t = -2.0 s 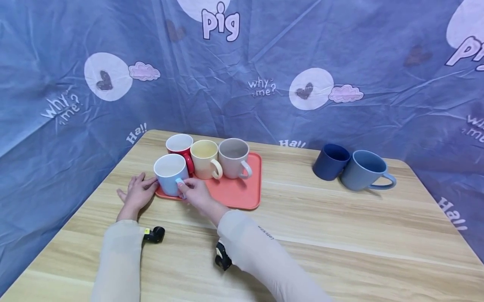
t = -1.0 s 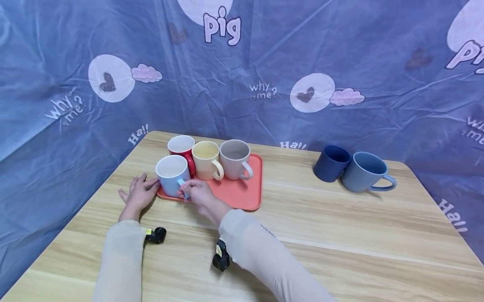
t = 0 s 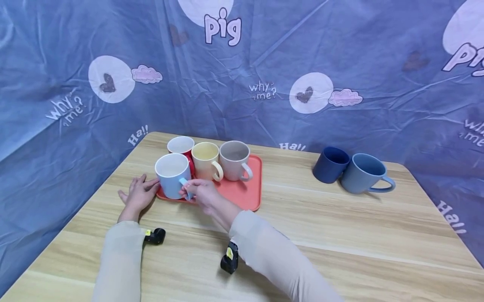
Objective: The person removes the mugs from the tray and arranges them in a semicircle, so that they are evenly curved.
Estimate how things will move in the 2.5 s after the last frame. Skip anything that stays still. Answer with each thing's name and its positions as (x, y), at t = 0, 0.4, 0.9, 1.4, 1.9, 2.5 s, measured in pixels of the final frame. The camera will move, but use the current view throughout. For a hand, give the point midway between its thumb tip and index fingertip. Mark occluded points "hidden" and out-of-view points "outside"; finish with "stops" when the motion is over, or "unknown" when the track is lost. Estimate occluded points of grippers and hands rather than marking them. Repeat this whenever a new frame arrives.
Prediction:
light blue mug with white inside: (173, 175) (179, 177) (198, 179) (231, 183) (263, 185) (311, 190)
right hand: (184, 188) (193, 190) (217, 193) (252, 199) (287, 204) (337, 212)

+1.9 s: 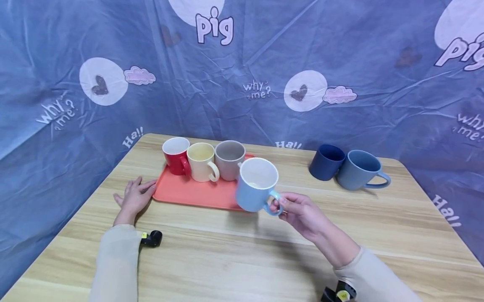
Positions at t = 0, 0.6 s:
light blue mug with white inside: (257, 185) (306, 189)
right hand: (282, 203) (332, 210)

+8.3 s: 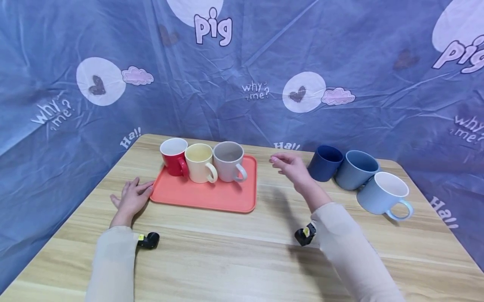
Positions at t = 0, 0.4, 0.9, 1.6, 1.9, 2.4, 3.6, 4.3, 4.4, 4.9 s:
gray mug: (228, 161) (228, 161) (229, 162) (231, 164) (232, 168) (234, 175) (292, 183) (343, 198) (349, 201) (375, 211)
right hand: (277, 158) (254, 167) (242, 169) (238, 176) (241, 180) (250, 184) (320, 200) (375, 223) (382, 226) (409, 238)

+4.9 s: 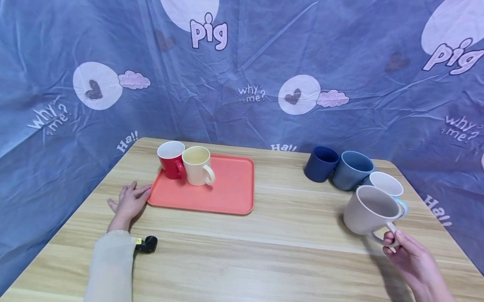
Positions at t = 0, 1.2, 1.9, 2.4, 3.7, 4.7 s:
gray mug: (371, 211) (391, 217) (396, 218) stops
right hand: (403, 236) (422, 244) (433, 246) (435, 247) (447, 233) (353, 158)

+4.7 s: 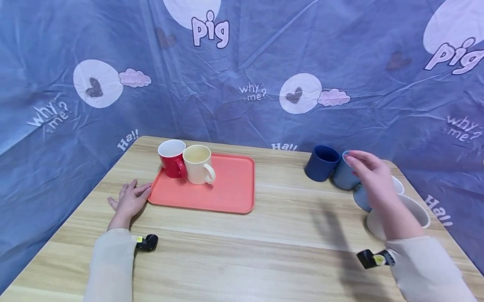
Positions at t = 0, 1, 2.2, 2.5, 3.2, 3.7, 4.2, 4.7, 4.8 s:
pale yellow mug: (198, 164) (198, 164) (198, 165) (201, 167) (206, 174) (207, 175) (224, 171) (249, 173) (254, 175)
right hand: (355, 157) (246, 158) (212, 172) (213, 175) (216, 182) (221, 183) (240, 181) (269, 187) (275, 189)

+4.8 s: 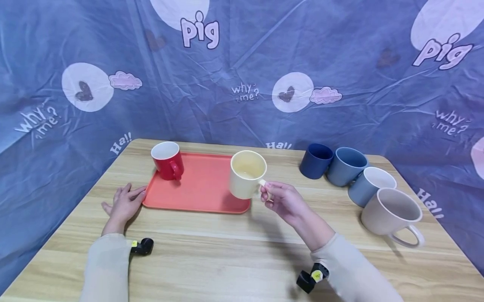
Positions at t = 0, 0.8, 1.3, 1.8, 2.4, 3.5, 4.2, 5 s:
pale yellow mug: (248, 174) (283, 192) (307, 202) (331, 212) (347, 216) (357, 220) (364, 227) (368, 231)
right hand: (269, 188) (309, 210) (334, 224) (360, 234) (377, 239) (388, 242) (399, 252) (405, 253)

